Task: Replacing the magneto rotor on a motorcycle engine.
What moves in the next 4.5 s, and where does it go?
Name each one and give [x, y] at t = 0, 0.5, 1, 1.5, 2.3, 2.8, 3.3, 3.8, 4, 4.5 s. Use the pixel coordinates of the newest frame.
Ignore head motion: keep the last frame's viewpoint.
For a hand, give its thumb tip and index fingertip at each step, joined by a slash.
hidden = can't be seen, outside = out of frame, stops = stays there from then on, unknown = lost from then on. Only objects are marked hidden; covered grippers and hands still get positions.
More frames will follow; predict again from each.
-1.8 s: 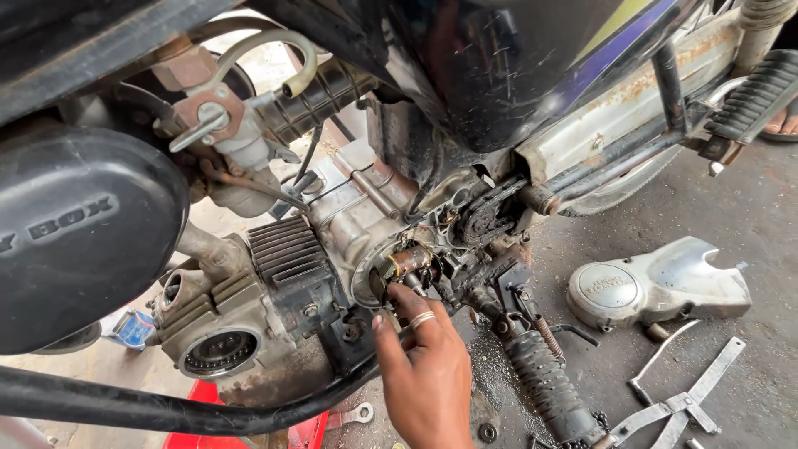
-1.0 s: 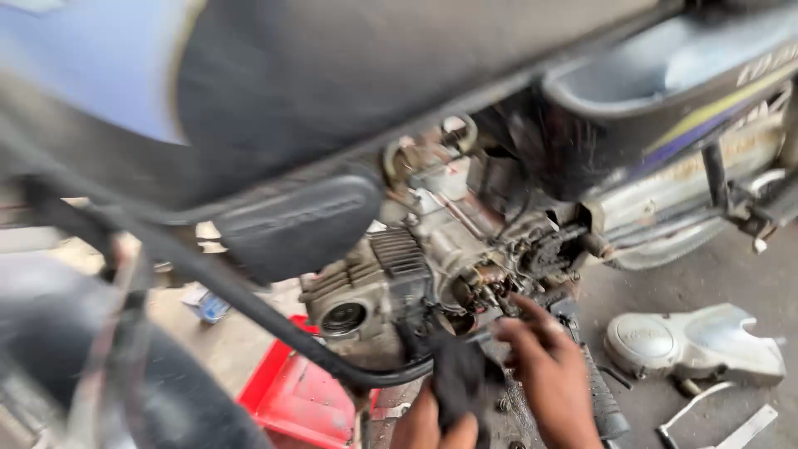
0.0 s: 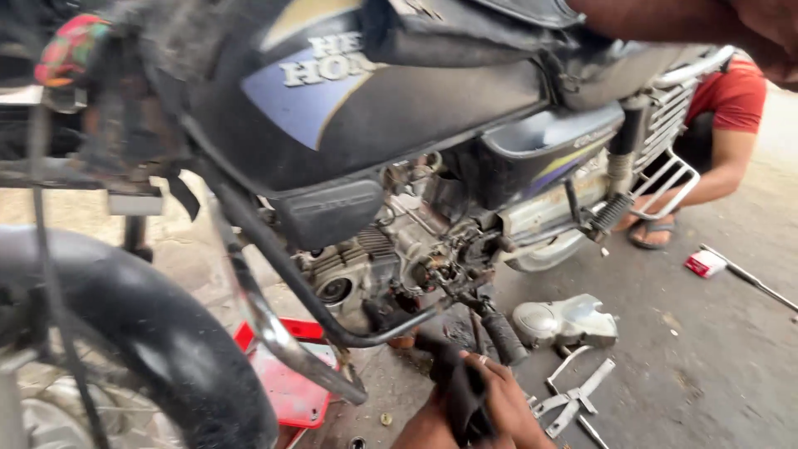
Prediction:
dark cloth rag: [459, 393] [436, 432] outside outside outside outside [431, 400] [423, 340] [424, 338] [430, 335]
round metal magneto rotor: hidden outside outside outside outside outside [452, 419] [442, 361] [444, 359] [449, 359]
threaded flywheel puller: hidden outside hidden hidden hidden outside [477, 436] [472, 374] [476, 380] [486, 381]
right hand: [464, 377]/[452, 360] outside outside outside outside outside [474, 444]/[470, 431] [467, 381]/[467, 377] [475, 364]/[473, 368] [482, 370]/[480, 370]

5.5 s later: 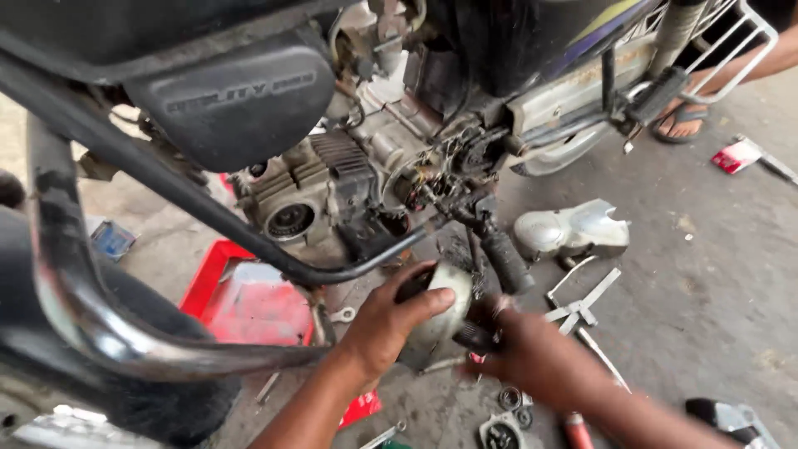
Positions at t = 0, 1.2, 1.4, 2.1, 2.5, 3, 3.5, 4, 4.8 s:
dark cloth rag: [414, 284] [391, 279] hidden hidden hidden hidden hidden hidden hidden
round metal magneto rotor: [438, 314] [420, 309] [410, 301] [425, 317] [453, 313] [490, 250] [436, 211] [424, 205] [373, 203]
threaded flywheel puller: [476, 337] [464, 323] [462, 344] hidden hidden hidden hidden hidden hidden
left hand: [441, 292]/[445, 270] [420, 279]/[426, 259] [407, 268]/[423, 258] [386, 271]/[428, 277] [408, 265]/[440, 272] [460, 158]/[456, 141] [453, 204]/[426, 170] [431, 183]/[413, 163] [281, 133]/[306, 128]
right hand: [461, 357]/[474, 336] [465, 325]/[466, 288] [462, 344]/[464, 309] [440, 362]/[456, 331] [445, 385]/[495, 254] [443, 278]/[536, 241] [401, 233]/[482, 208] [439, 224]/[468, 218] [428, 228]/[451, 221]

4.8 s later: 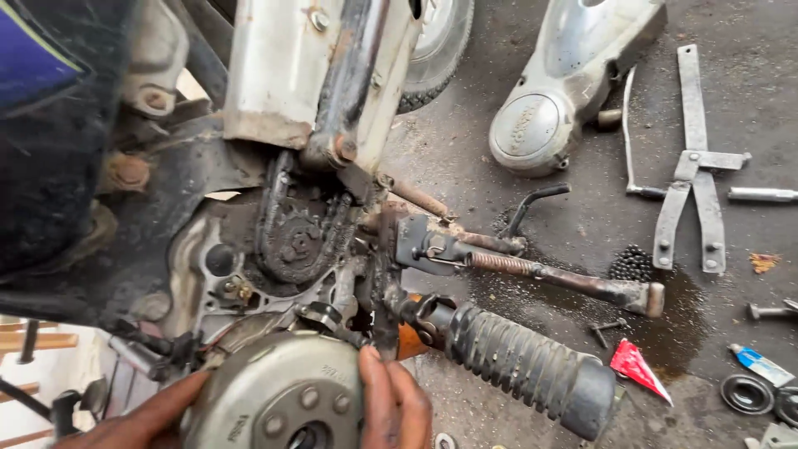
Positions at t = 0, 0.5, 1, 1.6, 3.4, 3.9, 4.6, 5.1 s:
round metal magneto rotor: [284, 402] [284, 387] [252, 399] [254, 395] [368, 293] [358, 316] [337, 313] [339, 331]
right hand: [351, 397]/[364, 356] [348, 370]/[356, 351] [312, 374]/[314, 355] [302, 355]/[305, 338] outside/[194, 394] outside/[257, 345] outside/[233, 353] outside/[252, 363]

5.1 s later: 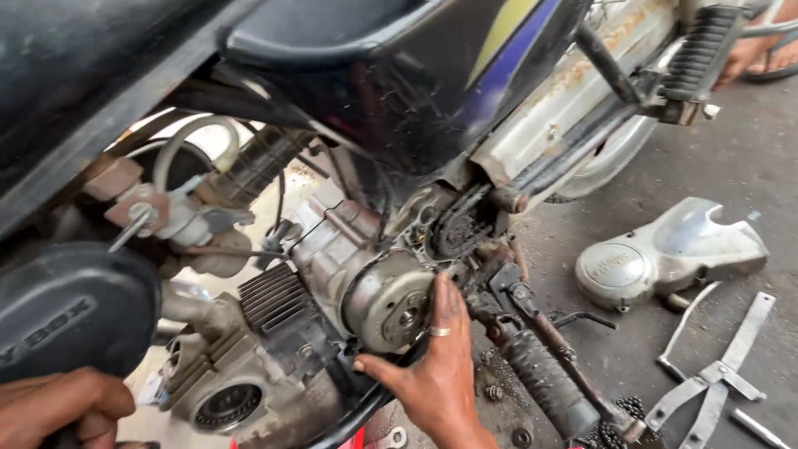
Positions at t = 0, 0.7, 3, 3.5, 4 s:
dark cloth rag: [60, 438] outside hidden hidden outside
round metal magneto rotor: [390, 303] [390, 312] [368, 286] stops
left hand: [134, 442]/[127, 408] outside/[129, 434] unknown
right hand: [362, 365]/[447, 275] [354, 368]/[431, 280] outside outside outside

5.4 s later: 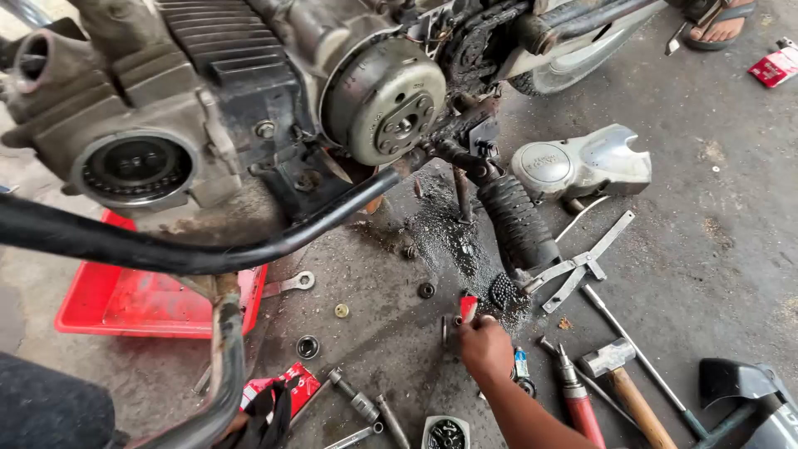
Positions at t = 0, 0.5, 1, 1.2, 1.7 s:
dark cloth rag: hidden hidden [329, 410] [346, 390] outside
red and white sealant tube: [468, 308] [447, 315] [447, 315] hidden hidden
small dark bolt: hidden [478, 300] [488, 328] hidden hidden
right hand: [465, 324]/[472, 328] [471, 323]/[473, 314] [478, 330]/[483, 335] [431, 326]/[438, 320] outside/[483, 438]

